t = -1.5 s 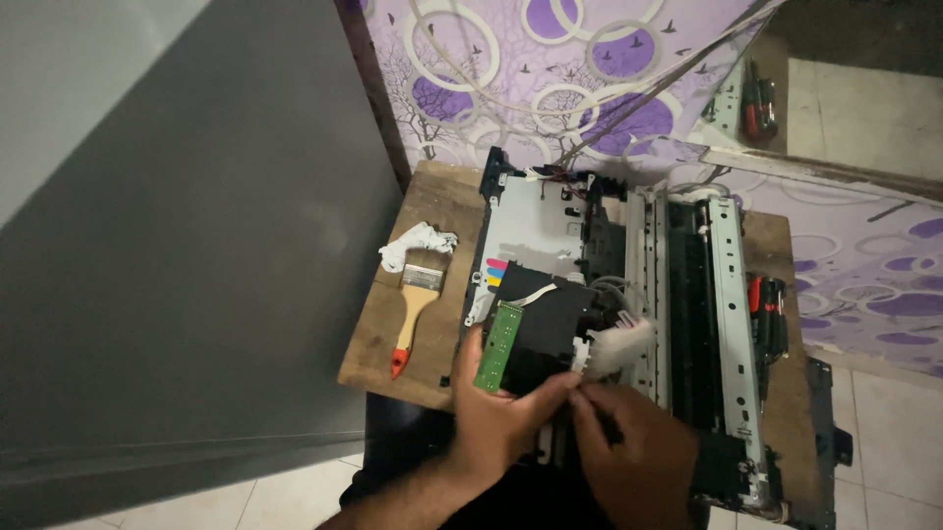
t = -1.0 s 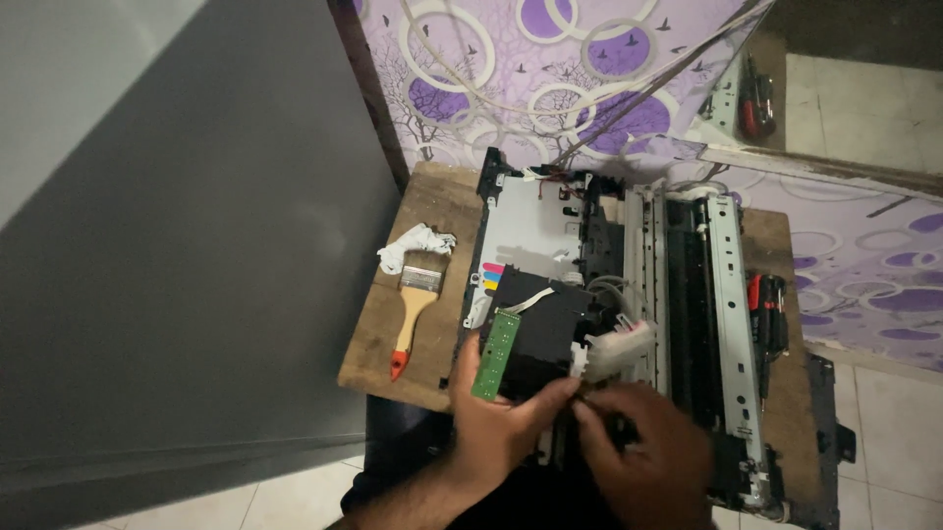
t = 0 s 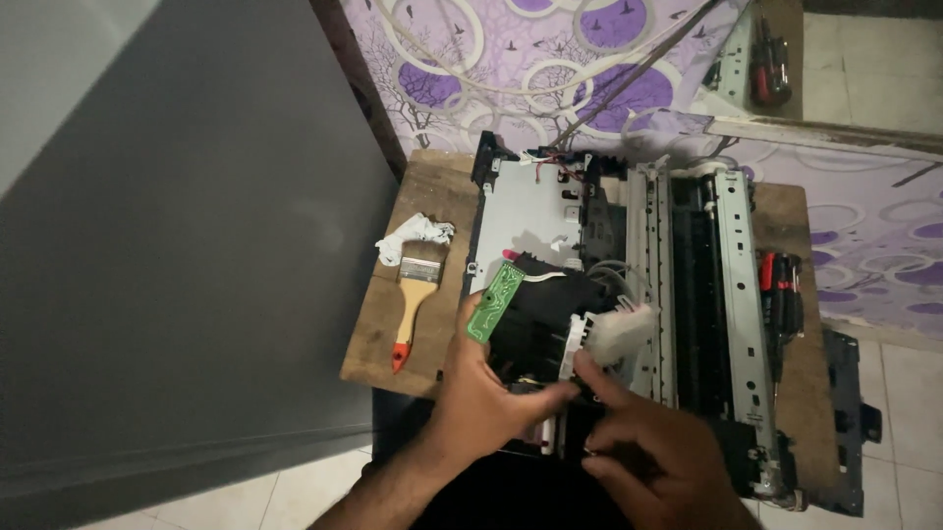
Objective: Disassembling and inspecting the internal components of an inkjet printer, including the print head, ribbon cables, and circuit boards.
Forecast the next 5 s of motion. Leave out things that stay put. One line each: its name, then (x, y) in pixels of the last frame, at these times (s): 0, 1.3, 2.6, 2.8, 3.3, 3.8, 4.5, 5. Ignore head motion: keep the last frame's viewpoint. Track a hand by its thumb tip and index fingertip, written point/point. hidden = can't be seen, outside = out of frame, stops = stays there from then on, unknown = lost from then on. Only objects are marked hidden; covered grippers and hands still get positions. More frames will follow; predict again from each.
left hand: (575, 385)/(512, 286) (575, 383)/(504, 298) (567, 379)/(500, 308) (569, 379)/(503, 307) (569, 380)/(501, 306) (570, 376)/(504, 313) (569, 380)/(503, 312) (565, 375)/(511, 304)
right hand: (586, 459)/(598, 455) (578, 386)/(580, 368) (581, 378)/(578, 374) (577, 375)/(577, 373) (574, 377)/(575, 374) (579, 382)/(574, 373) (604, 391)/(570, 374) (637, 418)/(568, 379)

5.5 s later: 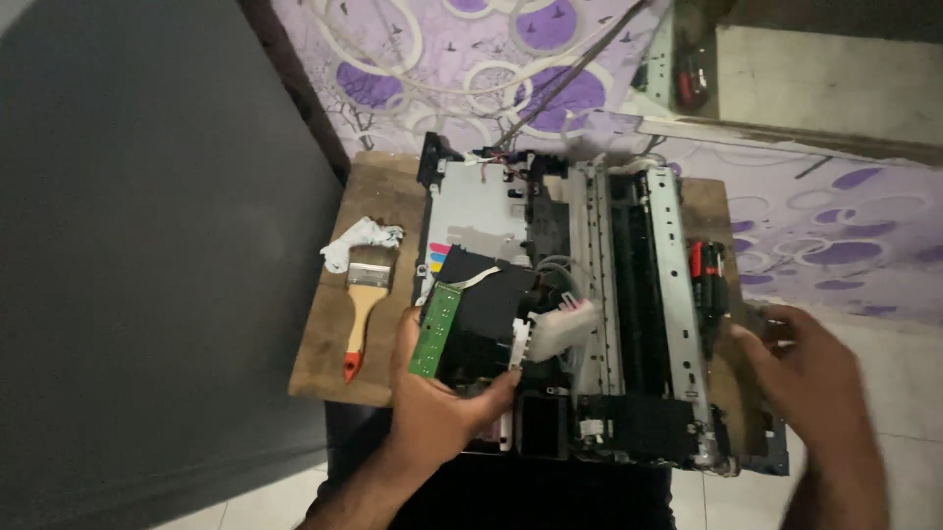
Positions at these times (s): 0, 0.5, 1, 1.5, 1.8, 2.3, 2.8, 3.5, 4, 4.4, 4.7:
black and red multi-bit screwdriver: (709, 280) (743, 282) outside outside (898, 426) outside (835, 393) (813, 394) (796, 380) (812, 385) (804, 392)
left hand: (518, 369)/(457, 302) (514, 373)/(456, 311) (511, 371)/(446, 304) (511, 370)/(453, 311) (510, 371)/(432, 302) (512, 371)/(444, 306) (511, 377)/(434, 306) (513, 377)/(440, 307) stops
right hand: (735, 331)/(754, 316) (734, 298)/(729, 318) (937, 408)/(916, 353) (932, 419)/(881, 339) (882, 440)/(841, 363) outside/(907, 397) (770, 415)/(918, 340) (723, 388)/(798, 332) (727, 392)/(831, 324) (731, 385)/(789, 336) (735, 391)/(765, 332)

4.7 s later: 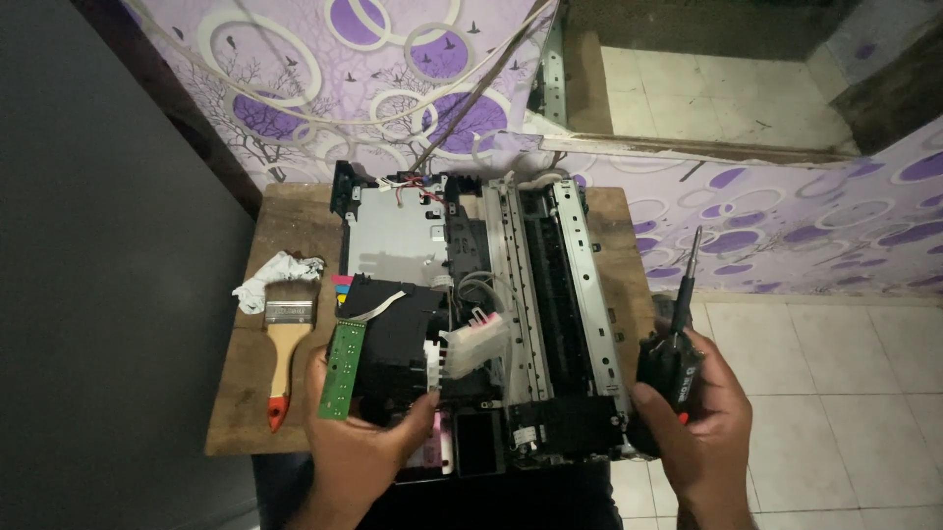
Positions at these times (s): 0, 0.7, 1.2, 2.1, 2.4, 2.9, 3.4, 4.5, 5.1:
black and red multi-bit screwdriver: (669, 377) (669, 384) (665, 366) (677, 391) (679, 397) (689, 405) (679, 394) (656, 374) (678, 370)
left hand: (434, 395)/(359, 336) (433, 405)/(330, 351) (436, 397)/(356, 338) (432, 405)/(334, 348) (434, 409)/(333, 348) (435, 407)/(340, 345) (433, 408)/(325, 351) (431, 403)/(336, 344) (430, 404)/(326, 348)
right hand: (635, 381)/(658, 324) (686, 380)/(660, 329) (715, 370)/(698, 308) (705, 413)/(718, 349) (704, 420)/(728, 358) (709, 432)/(747, 370) (737, 420)/(737, 359) (776, 386)/(723, 376) (722, 373)/(731, 322)

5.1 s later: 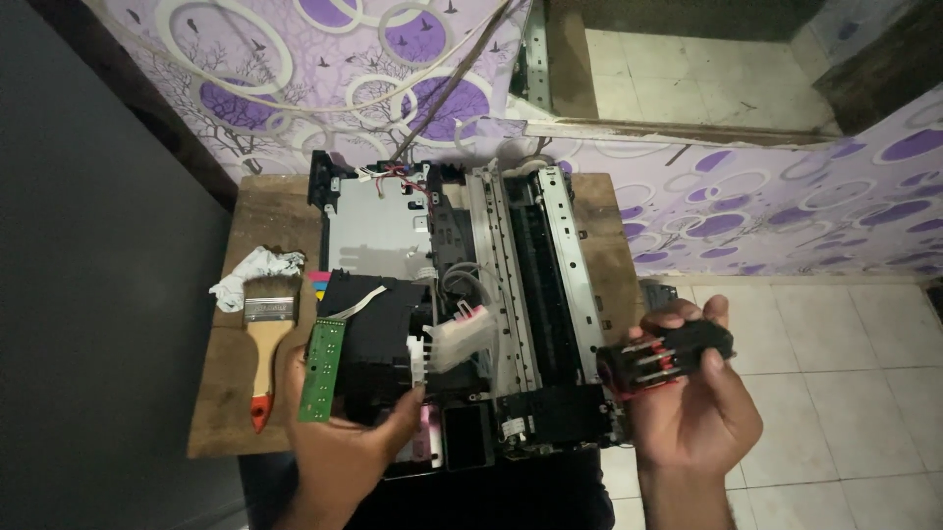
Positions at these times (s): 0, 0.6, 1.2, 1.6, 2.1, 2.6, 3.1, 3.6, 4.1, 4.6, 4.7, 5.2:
black and red multi-bit screwdriver: (666, 358) (644, 360) (691, 297) (645, 323) (637, 321) (631, 315) (684, 356) (665, 344) (703, 380) (560, 406) (554, 404) (544, 401)
left hand: (417, 400)/(306, 347) (418, 401)/(316, 344) (418, 398)/(316, 341) (412, 394)/(307, 342) (414, 387)/(315, 334) (419, 395)/(312, 342) (415, 384)/(329, 341) (418, 386)/(345, 334) (417, 384)/(352, 338) stops
right hand: (710, 360)/(719, 308) (654, 368)/(699, 298) (720, 285)/(740, 275) (643, 336)/(657, 317) (628, 326)/(630, 308) (629, 329)/(652, 334) (745, 330)/(723, 332) (664, 321)/(684, 315) (693, 352)/(673, 371) (550, 448)/(511, 390) (546, 444)/(508, 390) (539, 434)/(501, 380)

